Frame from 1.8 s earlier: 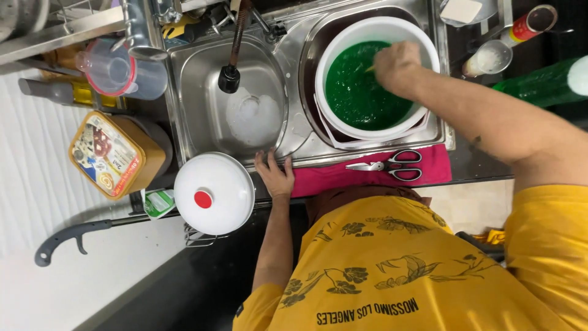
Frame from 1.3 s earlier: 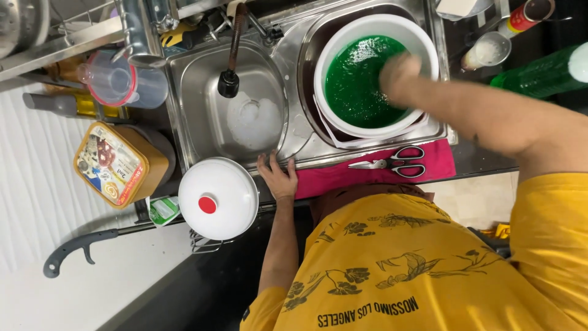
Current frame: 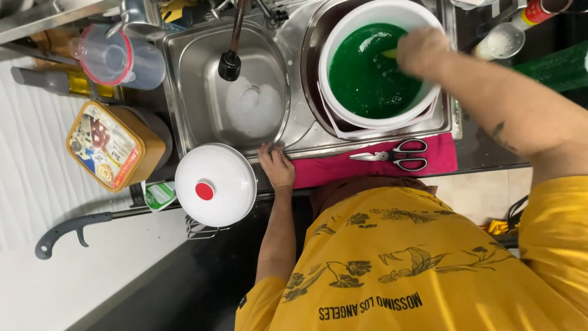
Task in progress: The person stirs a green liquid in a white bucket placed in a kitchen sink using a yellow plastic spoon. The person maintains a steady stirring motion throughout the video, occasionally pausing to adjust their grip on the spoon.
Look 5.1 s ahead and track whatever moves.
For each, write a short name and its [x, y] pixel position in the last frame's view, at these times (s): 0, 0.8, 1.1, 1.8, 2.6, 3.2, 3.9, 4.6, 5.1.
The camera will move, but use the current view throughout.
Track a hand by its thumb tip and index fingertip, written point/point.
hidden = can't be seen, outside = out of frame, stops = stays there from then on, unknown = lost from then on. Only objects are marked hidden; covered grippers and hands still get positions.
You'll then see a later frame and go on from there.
yellow plastic spoon: [390, 53] hidden hidden [374, 80] hidden hidden hidden hidden [370, 80]
left hand: [277, 155]/[279, 151] [288, 151]/[276, 146] stops
right hand: [412, 64]/[426, 62] [391, 99]/[395, 95] [390, 96]/[395, 86] [387, 81]/[395, 86] [404, 93]/[405, 98] [406, 85]/[394, 69] [396, 77]/[410, 87] [411, 75]/[416, 80] [384, 86]/[392, 83]

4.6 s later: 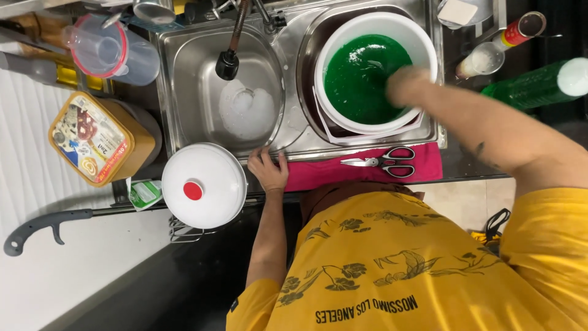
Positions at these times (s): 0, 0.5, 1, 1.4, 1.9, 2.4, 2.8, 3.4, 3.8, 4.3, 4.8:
yellow plastic spoon: hidden [366, 85] [365, 88] [364, 90] [363, 92] [382, 70] [380, 69] [376, 67] [380, 63] [343, 80] [402, 56]
right hand: [404, 83]/[409, 88] [379, 91]/[387, 89] [403, 83]/[407, 83] [395, 96]/[402, 91] [367, 81]/[374, 89] [381, 93]/[399, 93] [391, 104]/[398, 101] [394, 74]/[404, 76] [402, 58]/[398, 69] [370, 67]/[382, 69] [433, 49]/[450, 57]

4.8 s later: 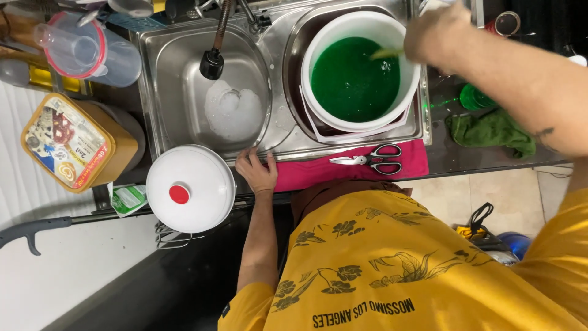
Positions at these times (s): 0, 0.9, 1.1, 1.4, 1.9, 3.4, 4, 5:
yellow plastic spoon: [385, 54] [389, 66] [379, 66] [360, 66] hidden [352, 69] hidden [339, 79]
left hand: [268, 153]/[255, 147] [270, 153]/[255, 147] [270, 153]/[256, 146] [268, 153]/[255, 147] [268, 154]/[255, 148] [346, 74]/[357, 60] [317, 62]/[312, 67] [333, 69]/[327, 69]
right hand: [415, 46]/[432, 54] [405, 67]/[402, 68] [377, 94]/[380, 94] [377, 67]/[389, 75] [387, 84]/[394, 85] [455, 107]/[470, 91] [456, 119]/[472, 110] [460, 121]/[476, 110]

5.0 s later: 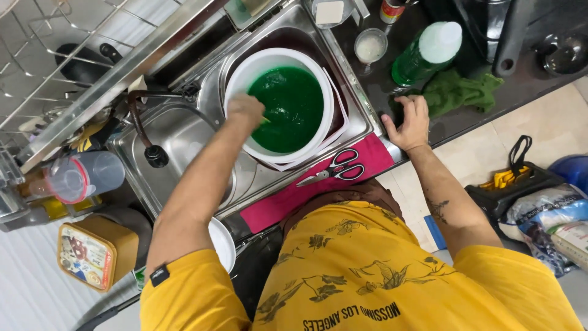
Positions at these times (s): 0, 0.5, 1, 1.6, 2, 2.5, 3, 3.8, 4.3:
yellow plastic spoon: [264, 120] [275, 122] [286, 125] [289, 119] [291, 114] [262, 123] hidden hidden [283, 114]
left hand: [253, 115]/[250, 116] [264, 97]/[260, 101] [276, 129]/[272, 130] [267, 109]/[262, 108] [273, 126]/[285, 123] [251, 115]/[246, 117] [253, 111]/[249, 97] [245, 106]/[246, 96] [269, 125]/[268, 124]
right hand: [384, 117]/[397, 99] [381, 119]/[395, 100] [381, 119]/[393, 100] [377, 118]/[390, 101] [376, 118]/[389, 102] [375, 121]/[387, 102] [373, 120]/[385, 102] [370, 122]/[382, 105] [369, 122]/[381, 105]

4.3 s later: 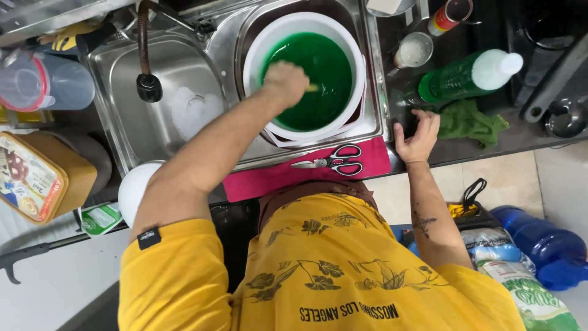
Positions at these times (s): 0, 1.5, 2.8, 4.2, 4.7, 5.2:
yellow plastic spoon: [311, 88] hidden hidden [285, 97] [282, 99] [279, 101]
left hand: [294, 95]/[292, 94] [283, 63]/[282, 65] [317, 97]/[316, 101] [275, 85]/[276, 81] [268, 67]/[271, 62] [282, 91]/[276, 93]
right hand: [398, 125]/[414, 113] [393, 127]/[410, 115] [392, 128]/[408, 115] [387, 131]/[403, 118] [384, 132]/[400, 120] [358, 116]/[371, 99]

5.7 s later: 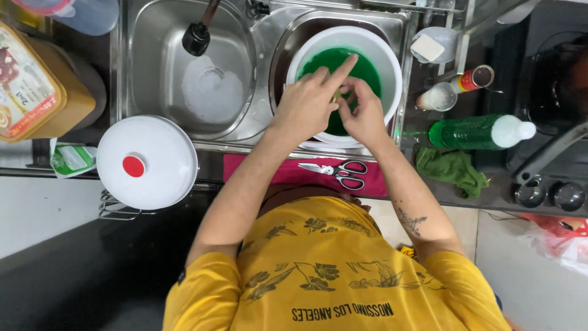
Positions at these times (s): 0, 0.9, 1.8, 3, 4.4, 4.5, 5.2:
yellow plastic spoon: [337, 95] [312, 98] [335, 94] [346, 73] [347, 75] [345, 79] [337, 102]
left hand: [333, 105]/[353, 59] [251, 259]/[252, 259] outside [215, 172]/[199, 165] [238, 142]/[224, 133] stops
right hand: [342, 100]/[340, 84] [307, 102]/[302, 81] [351, 91]/[356, 95] [356, 86]/[361, 85] [362, 89]/[373, 91] [362, 109]/[369, 104] [355, 106]/[362, 109]

